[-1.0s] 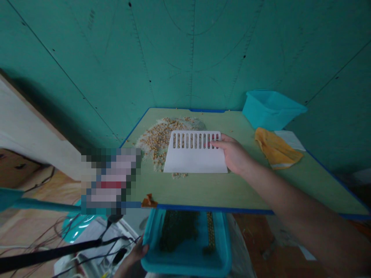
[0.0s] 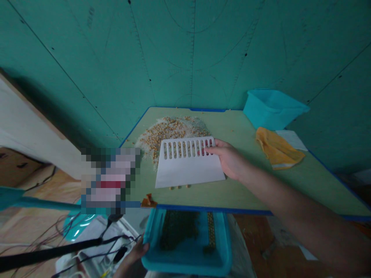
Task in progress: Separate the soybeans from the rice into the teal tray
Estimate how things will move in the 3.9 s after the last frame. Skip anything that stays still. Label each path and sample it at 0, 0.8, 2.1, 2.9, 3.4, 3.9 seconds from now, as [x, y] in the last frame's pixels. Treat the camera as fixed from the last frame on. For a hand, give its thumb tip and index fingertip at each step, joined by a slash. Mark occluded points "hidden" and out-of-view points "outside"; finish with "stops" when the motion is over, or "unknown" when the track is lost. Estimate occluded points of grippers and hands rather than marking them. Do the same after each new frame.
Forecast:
white slotted plastic scraper: [189, 163] [189, 179] [203, 164] [193, 150] [193, 150] [192, 155]
teal tray with beans: [187, 241] [196, 242] [190, 242] [173, 234] stops
left hand: [149, 241]/[153, 231] [155, 242]/[162, 226] [148, 241]/[154, 231] [134, 241]/[133, 232] stops
right hand: [204, 151]/[202, 144] [209, 173]/[198, 162] [219, 156]/[214, 149] [209, 144]/[210, 140] [209, 144]/[210, 139] [206, 147]/[206, 141]

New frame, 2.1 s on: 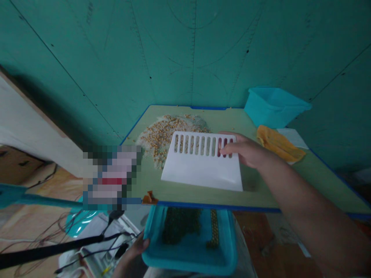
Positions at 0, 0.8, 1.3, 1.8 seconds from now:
white slotted plastic scraper: [203, 161] [193, 147] [194, 147] [193, 153]
teal tray with beans: [190, 238] [174, 231] stops
left hand: [149, 236]/[154, 227] [135, 236]/[134, 228] stops
right hand: [220, 153]/[214, 146] [209, 142]/[211, 137] [209, 141]/[210, 136] [207, 144]/[207, 139]

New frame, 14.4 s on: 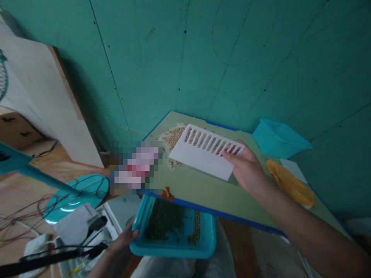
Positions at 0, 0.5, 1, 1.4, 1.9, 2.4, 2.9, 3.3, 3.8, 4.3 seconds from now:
white slotted plastic scraper: [207, 152] [198, 149] [195, 155] [195, 161] [197, 168] [198, 175] [201, 181] [200, 184] [203, 192] [199, 157]
teal tray with beans: [174, 227] [175, 228] [175, 228] [175, 228] [178, 230] [187, 233] [192, 233] [190, 231] [179, 225] [170, 224]
left hand: [138, 230]/[147, 211] [140, 228]/[153, 210] [140, 228]/[150, 211] [141, 230]/[152, 211] [142, 229]/[154, 211] [148, 228]/[151, 216] [156, 228]/[164, 212] [154, 226]/[164, 210] [141, 223]/[148, 214] [127, 220]/[140, 209]
right hand: [221, 153]/[227, 148] [211, 146]/[215, 141] [209, 150]/[211, 144] [210, 155]/[210, 147] [213, 162]/[211, 154] [213, 170]/[213, 162] [216, 175]/[216, 168] [217, 178]/[217, 171] [223, 185]/[223, 181] [218, 149]/[216, 143]

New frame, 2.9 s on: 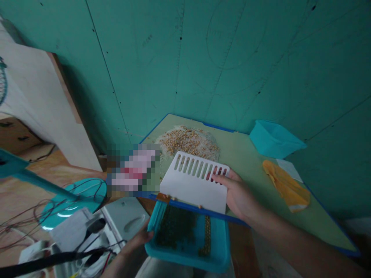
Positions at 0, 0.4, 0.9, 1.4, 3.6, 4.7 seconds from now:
white slotted plastic scraper: [197, 182] [196, 185] [199, 193] [195, 159] [194, 172] [207, 179]
teal tray with beans: [188, 235] [187, 233] [176, 227] [167, 226] [175, 230] [177, 231]
left hand: [152, 230]/[161, 215] [151, 229]/[160, 212] [138, 226]/[145, 217] [124, 223]/[137, 212] [134, 226]/[139, 214] [138, 227]/[146, 220]
right hand: [212, 176]/[212, 169] [212, 179]/[212, 172] [217, 186]/[218, 182] [213, 150]/[212, 145] [208, 160]/[207, 156] [222, 167]/[222, 164]

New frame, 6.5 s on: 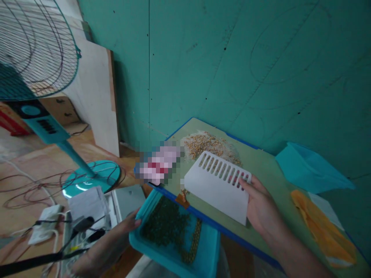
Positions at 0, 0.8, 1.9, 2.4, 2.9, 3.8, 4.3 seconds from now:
white slotted plastic scraper: [219, 186] [212, 189] [225, 195] [222, 183] [219, 180] [228, 183] [217, 193]
right hand: [238, 178]/[237, 172] [232, 178]/[232, 172] [246, 185]/[245, 181] [244, 177]/[244, 171] [236, 172]/[236, 165] [248, 179]/[248, 173] [238, 188]/[238, 181]

